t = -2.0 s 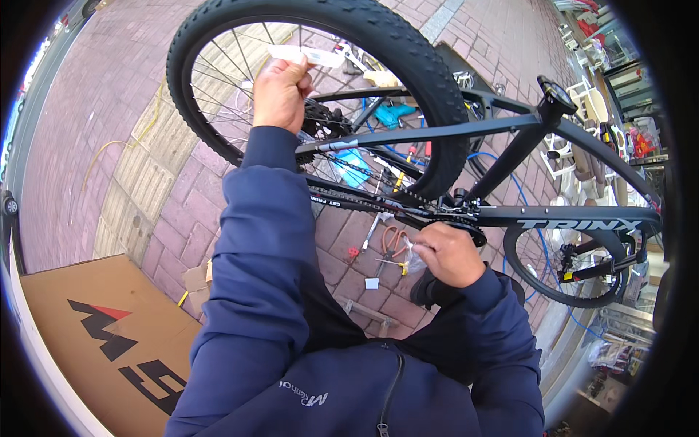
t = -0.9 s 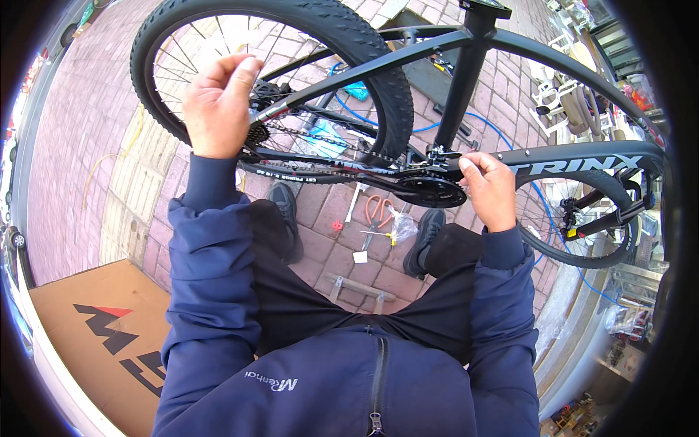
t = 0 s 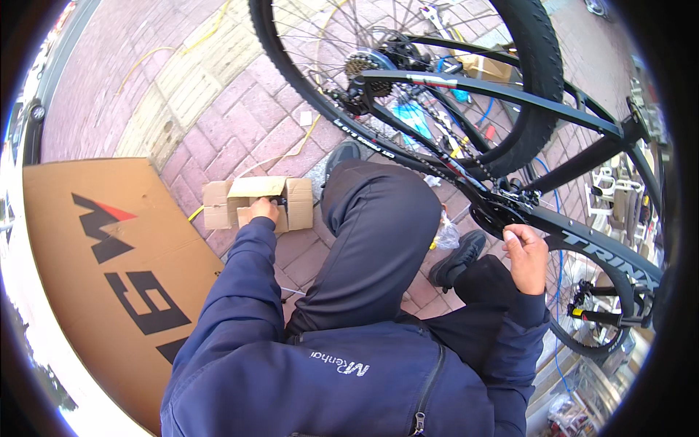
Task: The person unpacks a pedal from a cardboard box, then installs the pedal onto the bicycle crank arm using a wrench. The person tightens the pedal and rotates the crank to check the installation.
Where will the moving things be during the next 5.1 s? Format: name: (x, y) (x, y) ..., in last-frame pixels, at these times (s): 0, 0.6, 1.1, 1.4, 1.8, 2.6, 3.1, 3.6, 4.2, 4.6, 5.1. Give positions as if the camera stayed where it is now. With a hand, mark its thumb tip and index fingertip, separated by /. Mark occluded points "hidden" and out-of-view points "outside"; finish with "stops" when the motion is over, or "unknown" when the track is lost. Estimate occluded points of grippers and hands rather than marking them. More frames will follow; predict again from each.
pair of black pedals: (280, 202) (279, 212) (279, 222) (274, 195) (514, 239) (523, 242) (508, 233) (493, 232) (495, 236) (511, 234) (522, 229)
clear plastic pedal wrapper: hidden hidden hidden (275, 183) (518, 233) (519, 238) (500, 239) (490, 233) (487, 241) (503, 237) (531, 223)
left hand: (274, 201)/(269, 201) (285, 223)/(276, 215) (281, 234)/(268, 223) (274, 202)/(266, 173) (521, 236)/(532, 174) (518, 175)/(530, 207) (532, 233)/(520, 220) (497, 266)/(499, 194) (518, 240)/(500, 223) (516, 201)/(517, 221) (536, 226)/(532, 203)
right hand: (507, 233)/(506, 231) (478, 255)/(479, 251) (463, 256)/(467, 247) (473, 251)/(478, 236) (531, 253)/(544, 210) (543, 275)/(557, 235) (510, 243)/(528, 223) (499, 257)/(507, 249) (498, 252)/(514, 250) (524, 248)/(534, 250) (559, 243)/(550, 234)

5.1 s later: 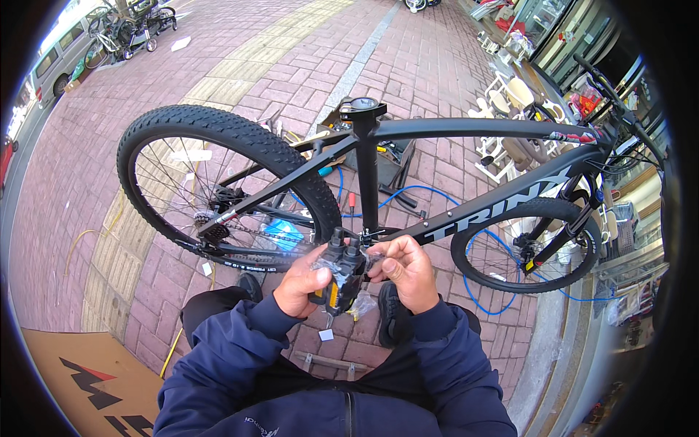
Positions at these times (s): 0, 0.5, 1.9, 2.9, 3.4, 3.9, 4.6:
pair of black pedals: (340, 274) (349, 272) (349, 301) (335, 273) (351, 264) (350, 268) (356, 279)
clear plastic pedal wrapper: (345, 265) (346, 269) (392, 291) hidden hidden hidden hidden
left hand: (324, 270)/(350, 246) (354, 287)/(345, 252) (357, 291)/(355, 282) (336, 285)/(333, 241) (357, 285)/(347, 247) (345, 289)/(338, 254) (347, 298)/(345, 267)
right hand: (387, 259)/(385, 256) (367, 278)/(380, 276) (397, 290)/(409, 292) (346, 309)/(357, 265) (362, 278)/(359, 256) (366, 264)/(378, 267) (373, 268)/(376, 266)

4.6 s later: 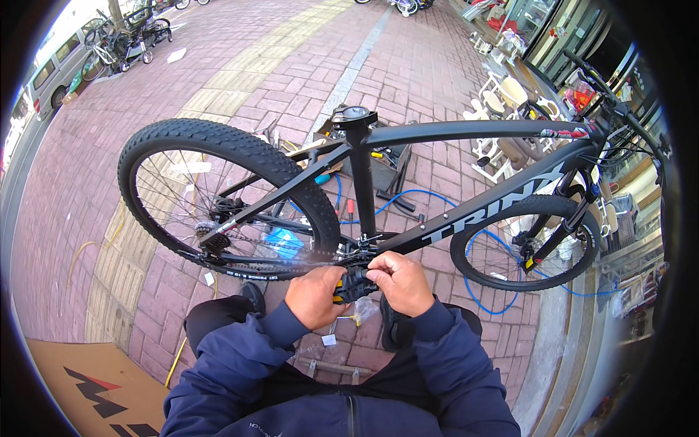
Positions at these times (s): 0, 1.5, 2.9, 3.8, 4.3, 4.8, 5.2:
pair of black pedals: (355, 284) (327, 328) (321, 280) (263, 282) (283, 302) (273, 294) (273, 299)
flat steel pedal wrench: hidden hidden (397, 304) (369, 349) (374, 320) stops
clear plastic pedal wrapper: hidden hidden (311, 304) (311, 304) (311, 304) (315, 332) (317, 353)
small clear plastic bag: (365, 309) (365, 309) (365, 309) (365, 309) (349, 329) (334, 347) (322, 361)
left hand: (347, 302)/(344, 272) (322, 328)/(323, 315) (307, 292)/(308, 273) (251, 299)/(254, 270) (265, 308)/(269, 277) (255, 307)/(256, 273) (255, 310)/(255, 278)
right hand: (371, 272)/(374, 270) (359, 283)/(362, 279) (419, 304)/(424, 302) (364, 330)/(362, 304) (316, 356)/(311, 351) (300, 345)/(297, 343) (337, 364)/(330, 359)

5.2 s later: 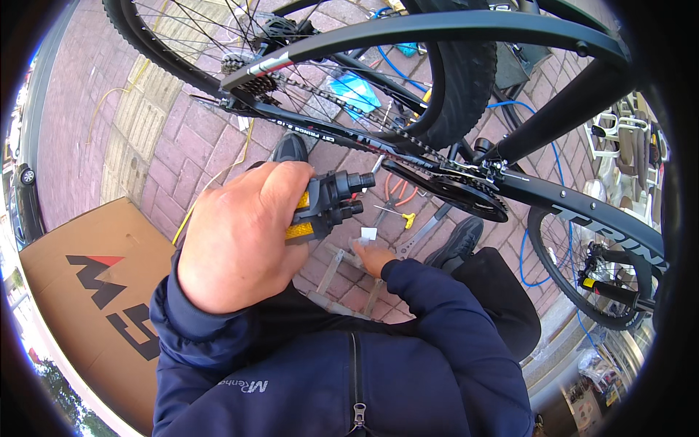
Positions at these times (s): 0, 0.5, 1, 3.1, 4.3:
pair of black pedals: (323, 205) (349, 198) (349, 198) (365, 238) (365, 238)
small cardboard box: hidden hidden hidden (209, 302) (185, 252)
clear plastic pedal wrapper: (352, 258) (362, 235) (366, 244) (92, 374) hidden
small clear plastic bag: (352, 258) (361, 235) (366, 243) (91, 369) hidden
left hand: (290, 233)/(304, 180) (309, 228)/(325, 180) (312, 222)/(325, 172) unknown
right hand: (364, 260)/(359, 250) (366, 236)/(366, 234) (366, 235)/(364, 231) (411, 274)/(404, 262) (423, 250)/(418, 242)

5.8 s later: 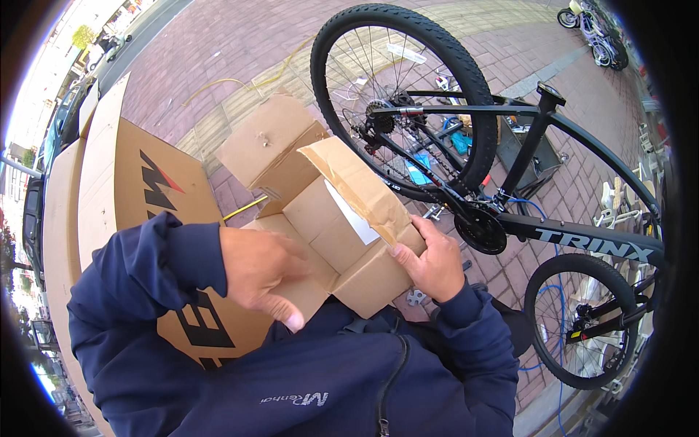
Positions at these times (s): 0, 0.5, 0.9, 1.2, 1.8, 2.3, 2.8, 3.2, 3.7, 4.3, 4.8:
small cardboard box: (328, 229) (337, 231) (327, 236) (324, 237) (325, 241) (322, 235) (379, 230) (362, 231) (349, 234) (359, 230) (349, 238)
white paper slip: (352, 213) (354, 235) (354, 275) (354, 252) (371, 315) (342, 273) (299, 216) (303, 196) (299, 135) (361, 248) (330, 267)
left hand: (289, 319)/(306, 269) (328, 231)/(332, 214) (336, 293)/(350, 271) (344, 270)/(343, 243) (335, 319)/(351, 301) (313, 257)/(334, 234) (260, 219)/(283, 189) (264, 222)/(296, 180) (264, 186)/(301, 157) (322, 245)/(324, 243) (336, 242)/(338, 232)
right hand: (393, 248)/(411, 220) (406, 230)/(406, 212) (407, 227)/(405, 213) (403, 228)/(402, 215) (403, 230)/(402, 216) (392, 239)/(394, 217) (401, 234)/(407, 213) (404, 230)/(408, 211) (409, 225)/(414, 212) (404, 219)/(412, 207) (396, 230)/(401, 215)

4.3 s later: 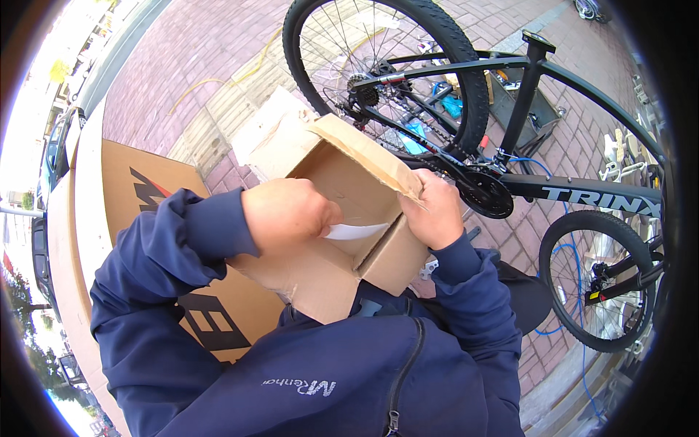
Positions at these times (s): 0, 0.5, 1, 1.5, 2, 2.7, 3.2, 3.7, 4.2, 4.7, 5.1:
small cardboard box: (344, 213) (331, 224) (330, 233) (330, 233) (331, 233) (440, 171) (559, 218) (451, 184) (422, 200) (415, 180) (462, 148)
white paper slip: (354, 231) (328, 254) (324, 263) (330, 260) (337, 254) (296, 112) (392, 206) hidden hidden hidden hidden
left hand: (315, 232)/(316, 230) (332, 226)/(333, 216) (348, 225)/(364, 215) (336, 220)/(353, 207) (329, 226)/(340, 212) (285, 88)/(283, 87) (391, 184)/(382, 182) (417, 172)/(426, 130) (389, 182)/(394, 165) (373, 157)/(379, 136) (429, 254)/(416, 174)
right hand: (399, 193)/(406, 180) (393, 206)/(396, 189) (379, 210)/(385, 193) (385, 210)/(387, 192) (386, 210)/(388, 192) (505, 183)/(504, 173) (557, 233)/(558, 222) (509, 201)/(518, 186) (512, 210)/(504, 184) (490, 199)/(485, 176) (497, 194)/(504, 173)

